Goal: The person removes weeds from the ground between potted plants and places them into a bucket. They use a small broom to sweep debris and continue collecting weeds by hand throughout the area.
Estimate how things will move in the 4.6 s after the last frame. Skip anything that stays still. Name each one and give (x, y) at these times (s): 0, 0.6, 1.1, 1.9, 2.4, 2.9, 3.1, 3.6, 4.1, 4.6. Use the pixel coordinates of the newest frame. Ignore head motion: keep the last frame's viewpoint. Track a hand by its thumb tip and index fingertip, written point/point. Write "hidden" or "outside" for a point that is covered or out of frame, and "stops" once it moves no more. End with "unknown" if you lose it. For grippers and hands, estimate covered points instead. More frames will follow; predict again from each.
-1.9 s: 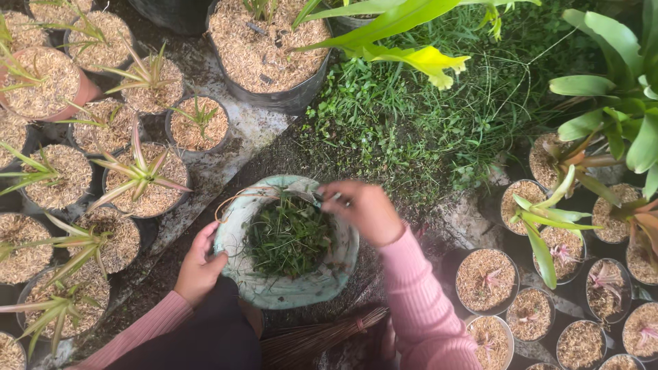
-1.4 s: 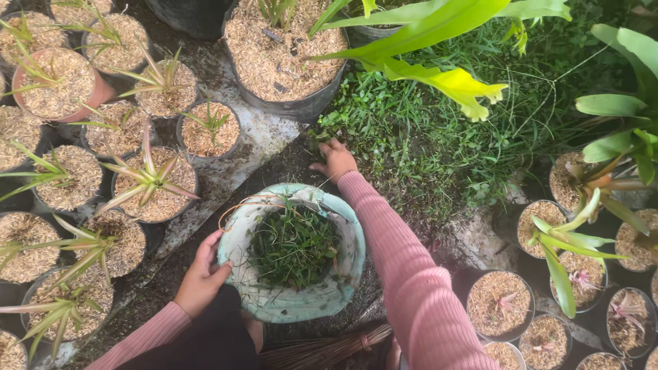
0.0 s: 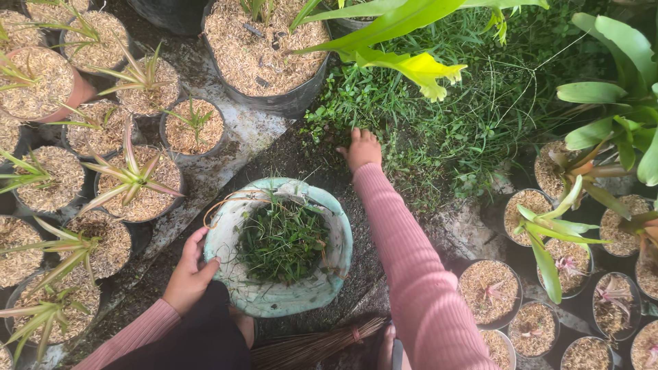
light turquoise bucket: (278, 248) (279, 246) (280, 245) (279, 246) (280, 247) (279, 247) (279, 244) (280, 247) (283, 229) (282, 199)
small leafy weed: (349, 136) (349, 169) hidden hidden hidden hidden hidden hidden hidden hidden
small tuft of weeds: hidden hidden (360, 140) (362, 141) (353, 183) (336, 160) (341, 166) (309, 221) hidden hidden
left hand: (217, 260)/(208, 228) (220, 259)/(211, 227) (221, 257)/(211, 226) (221, 259)/(211, 228) (221, 259)/(211, 228) (220, 260)/(209, 229) (220, 259)/(210, 228) (222, 260)/(211, 229) (223, 253)/(227, 237) (229, 224)/(231, 210)
right hand: (343, 149)/(356, 132) (348, 174)/(348, 176) (362, 162)/(371, 151) (356, 151)/(366, 134) (357, 181)/(355, 177) (334, 163)/(335, 156) (342, 170)/(341, 167) (324, 214)/(315, 196) (380, 149)/(392, 137) (375, 147)/(374, 142)

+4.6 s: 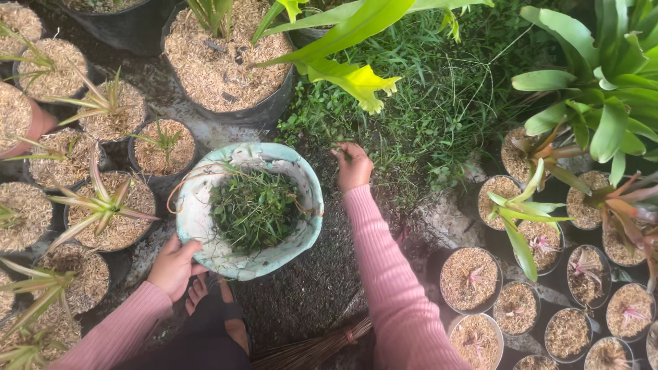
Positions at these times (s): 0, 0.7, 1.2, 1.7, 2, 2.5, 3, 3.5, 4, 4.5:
light turquoise bucket: (250, 211) (258, 205) stops
small tuft of weeds: (338, 150) (366, 162) (368, 174) (342, 172) (343, 183) (274, 194) hidden hidden hidden hidden
bunch of leafy green weeds: hidden hidden hidden hidden hidden hidden hidden (386, 182) (389, 158) (385, 174)
left hand: (198, 242)/(201, 227) (207, 235)/(208, 224) (190, 236)/(200, 232) (184, 239)/(195, 234) (182, 239)/(194, 233) (199, 235)/(206, 223) (199, 234)/(207, 222) (165, 267)/(183, 255) (172, 267)/(192, 255) (175, 267)/(196, 257)
right hand: (336, 151)/(335, 147) (361, 170)/(372, 153) (369, 177)/(370, 174) (342, 180)/(344, 172) (347, 186)/(342, 180) (286, 199)/(279, 188) (415, 180)/(419, 167) (385, 184)/(389, 179) (390, 161)/(390, 157) (383, 179)/(388, 173)

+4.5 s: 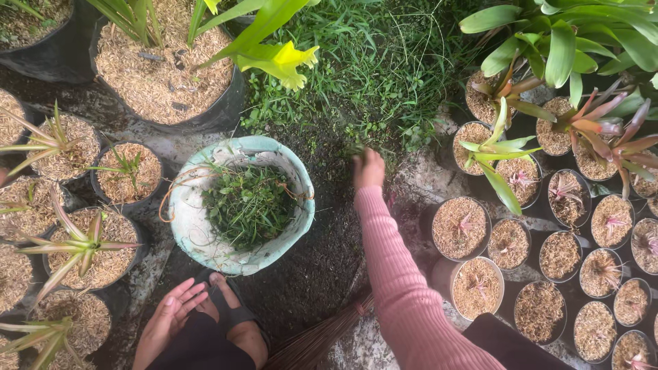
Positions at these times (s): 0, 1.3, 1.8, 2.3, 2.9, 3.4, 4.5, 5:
bunch of leafy green weeds: (358, 153) (353, 133) (380, 148) (385, 146) (394, 154) (384, 163) (374, 173) (404, 192)
left hand: (170, 297)/(190, 282) (170, 278)/(180, 259) (188, 273)/(197, 255) (187, 274)/(197, 258) (186, 275)/(198, 261) stops
right hand: (357, 158)/(361, 151) (353, 141)/(359, 131) (372, 145)/(375, 139) (376, 144)/(374, 141) (391, 158)/(393, 154) (383, 168)/(386, 158) (377, 180)/(385, 171) (401, 197)/(400, 187)

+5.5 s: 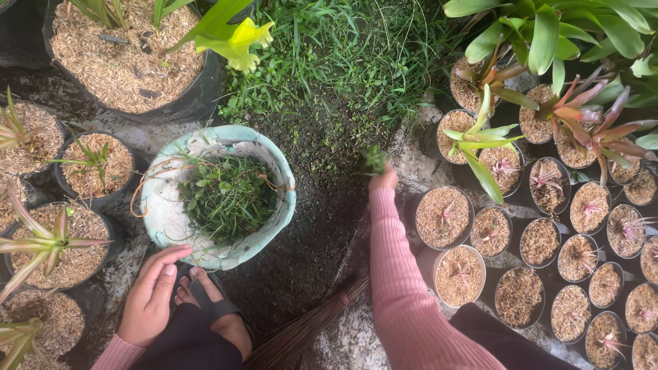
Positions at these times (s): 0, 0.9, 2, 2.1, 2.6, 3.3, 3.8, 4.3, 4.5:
bunch of leafy green weeds: (374, 159) (240, 163) hidden hidden hidden hidden hidden hidden hidden
pinch of tiny weeds: hidden hidden (351, 180) (342, 174) (328, 168) (334, 151) (330, 154) (315, 170) (324, 162)
left hand: (172, 266)/(188, 253) (175, 262)/(184, 245) (186, 262)/(191, 245) stops
right hand: (377, 172)/(377, 160) (239, 176)/(236, 166) (354, 181)/(352, 178) (342, 178)/(342, 174) (332, 174)/(336, 172) (336, 157)/(337, 151) (331, 158)/(336, 151) (315, 171)/(320, 166) (336, 166)/(332, 160)

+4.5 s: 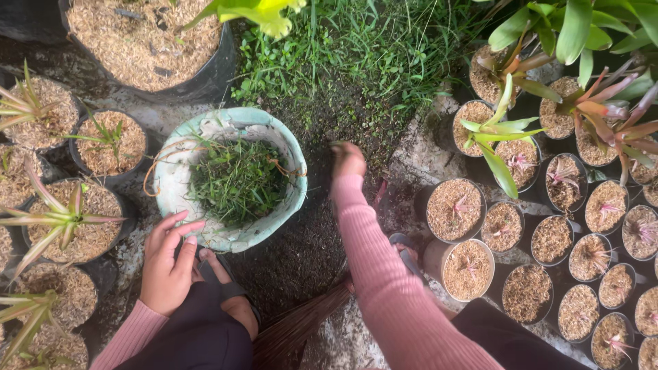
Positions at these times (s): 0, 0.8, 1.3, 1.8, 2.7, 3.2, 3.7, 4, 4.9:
pinch of tiny weeds: (335, 146) (382, 168) (354, 177) (343, 160) (363, 135) (358, 129) (341, 149) (355, 148) hidden
right hand: (348, 150)/(343, 144) (380, 169)/(378, 168) (354, 177)/(357, 176) (343, 160)/(348, 155) (359, 143)/(360, 139) (356, 136)/(358, 134) (337, 151)/(345, 145) (350, 151)/(352, 147) (344, 120)/(350, 117)

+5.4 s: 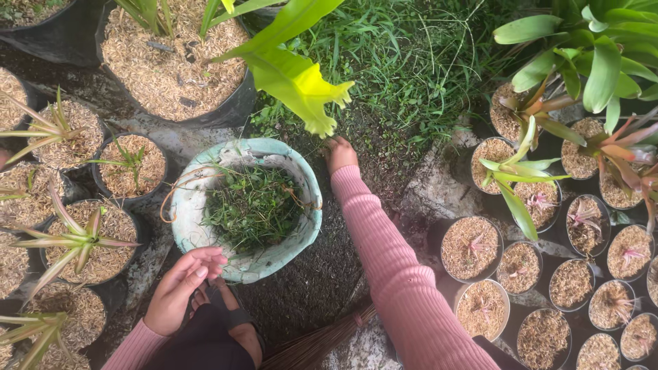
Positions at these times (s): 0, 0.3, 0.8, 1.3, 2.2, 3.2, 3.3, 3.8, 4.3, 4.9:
pinch of tiny weeds: (329, 144) (339, 141) (355, 135) (372, 137) (404, 142) (383, 144) (380, 145) (396, 128) (314, 175) hidden
left hand: (202, 268)/(219, 251) (201, 268)/(217, 251) (201, 265)/(218, 250) (202, 261)/(219, 248) (207, 260)/(223, 277) (161, 272)/(192, 275) (166, 270)/(197, 271) (179, 270)/(203, 248) (169, 266)/(172, 248) (171, 274)/(176, 259)
right hand: (326, 148)/(332, 140) (343, 137)/(342, 131) (352, 140)/(359, 133) (365, 112)/(362, 106) (396, 145)/(413, 136) (383, 144)/(384, 143) (378, 144)/(380, 143) (395, 130)/(397, 129) (318, 183)/(319, 180) (386, 180)/(381, 171)

